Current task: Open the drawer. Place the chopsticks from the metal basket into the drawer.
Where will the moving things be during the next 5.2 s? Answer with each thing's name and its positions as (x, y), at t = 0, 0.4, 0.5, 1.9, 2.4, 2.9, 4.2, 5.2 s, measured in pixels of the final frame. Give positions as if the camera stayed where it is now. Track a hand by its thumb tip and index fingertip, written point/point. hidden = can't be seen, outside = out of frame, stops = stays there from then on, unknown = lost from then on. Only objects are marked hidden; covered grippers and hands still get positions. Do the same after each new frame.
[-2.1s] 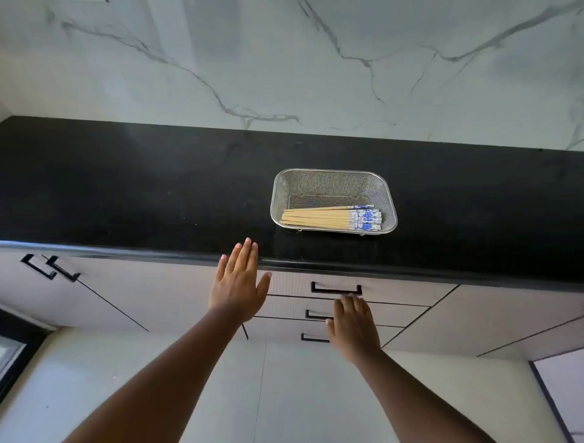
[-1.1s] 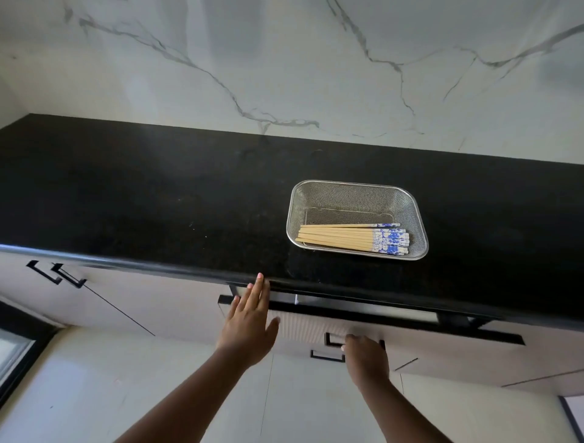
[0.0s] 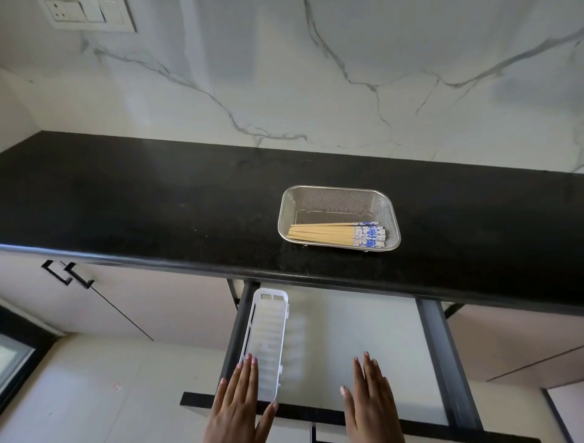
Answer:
bunch of blue-patterned wooden chopsticks: hidden hidden hidden (330, 230) (333, 230) (330, 208) (255, 346) (254, 352)
left hand: (277, 395)/(256, 370) (266, 286)/(249, 259) (258, 274)/(244, 249) (292, 235)/(279, 210) (288, 242)/(298, 221) (268, 251)/(258, 223) (233, 300)/(237, 258) (252, 268)/(254, 230)
right hand: (348, 381)/(356, 388) (350, 277)/(353, 265) (349, 253)/(353, 244) (347, 235)/(344, 228) (351, 231)/(346, 227) (348, 215)/(345, 219) (258, 353)/(262, 352) (295, 270)/(290, 272)

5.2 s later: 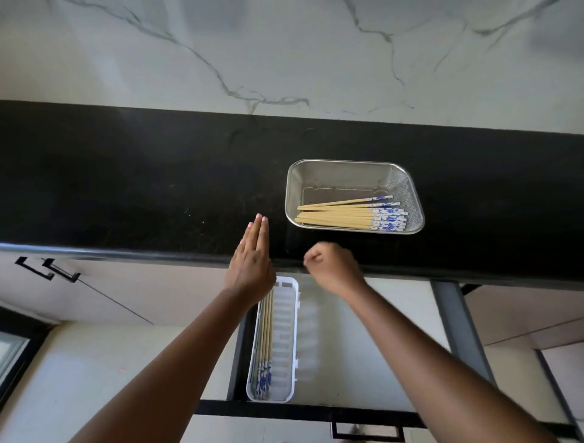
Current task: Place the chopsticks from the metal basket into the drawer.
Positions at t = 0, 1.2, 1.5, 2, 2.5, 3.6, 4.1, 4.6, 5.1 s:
bunch of blue-patterned wooden chopsticks: hidden (351, 207) (353, 203) (355, 193) (340, 283) (273, 335) (277, 335) (279, 338) (283, 340)
left hand: (261, 260)/(261, 216) (297, 254)/(305, 217) (298, 254)/(304, 217) (294, 255)/(298, 215) (264, 272)/(256, 232) (254, 281)/(248, 240) (254, 281)/(248, 241) (254, 281)/(249, 240) (267, 275)/(254, 237)
right hand: (311, 260)/(304, 261) (378, 208)/(372, 201) (381, 203)/(379, 203) (385, 202)/(388, 205) (383, 307)/(381, 316) (276, 358)/(280, 351) (276, 355)/(280, 348) (267, 364)/(292, 353) (292, 313)/(288, 326)

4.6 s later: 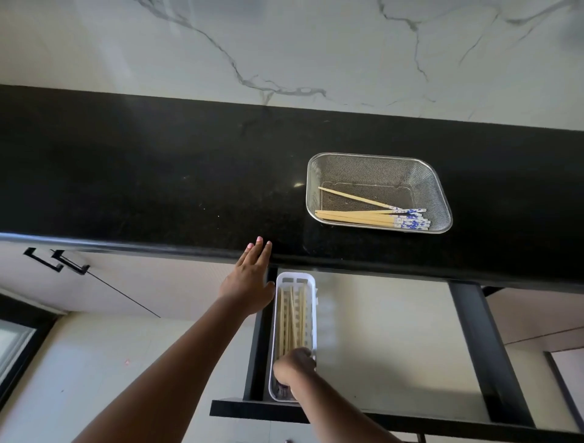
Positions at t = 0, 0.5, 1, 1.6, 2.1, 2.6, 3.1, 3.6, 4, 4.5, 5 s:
bunch of blue-patterned wooden chopsticks: hidden hidden hidden (377, 208) (378, 209) (397, 197) (322, 349) (293, 337) (300, 343) hidden hidden
left hand: (272, 279)/(267, 237) (286, 274)/(273, 234) (339, 248)/(337, 207) (342, 250)/(338, 212) (341, 251)/(337, 212) (295, 269)/(279, 229) (278, 286)/(268, 241) (275, 288)/(266, 241) (276, 289)/(266, 242) (282, 281)/(267, 239) (300, 270)/(284, 233)
right hand: (283, 364)/(307, 354) (313, 314)/(309, 328) (403, 207)/(399, 198) (397, 218)/(394, 215) (400, 216)/(396, 215) (428, 217)/(421, 223) (327, 368)/(327, 372) (292, 358)/(292, 352) (300, 358)/(305, 344) (379, 215)/(368, 218) (388, 227)/(382, 224)

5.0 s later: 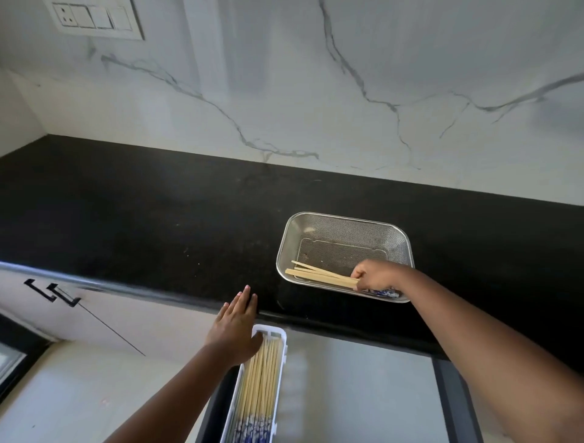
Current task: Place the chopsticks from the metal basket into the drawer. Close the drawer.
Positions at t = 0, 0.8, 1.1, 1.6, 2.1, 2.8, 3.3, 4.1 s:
drawer with black handle: (339, 404) (339, 404) (339, 404) (339, 404) (339, 404) (339, 404) (344, 423) (347, 409)
bunch of blue-patterned wooden chopsticks: (341, 281) (341, 280) (310, 391) (257, 396) (258, 397) (254, 406) hidden hidden
left hand: (264, 326)/(254, 287) (257, 344)/(252, 297) (247, 347)/(244, 300) (241, 349)/(244, 301) (241, 351)/(244, 302) (246, 359)/(242, 309) outside/(238, 379) outside
right hand: (356, 290)/(352, 286) (354, 294)/(352, 297) (326, 407)/(323, 411) (256, 407)/(256, 403) (255, 410)/(266, 404) (275, 428)/(271, 418) outside outside

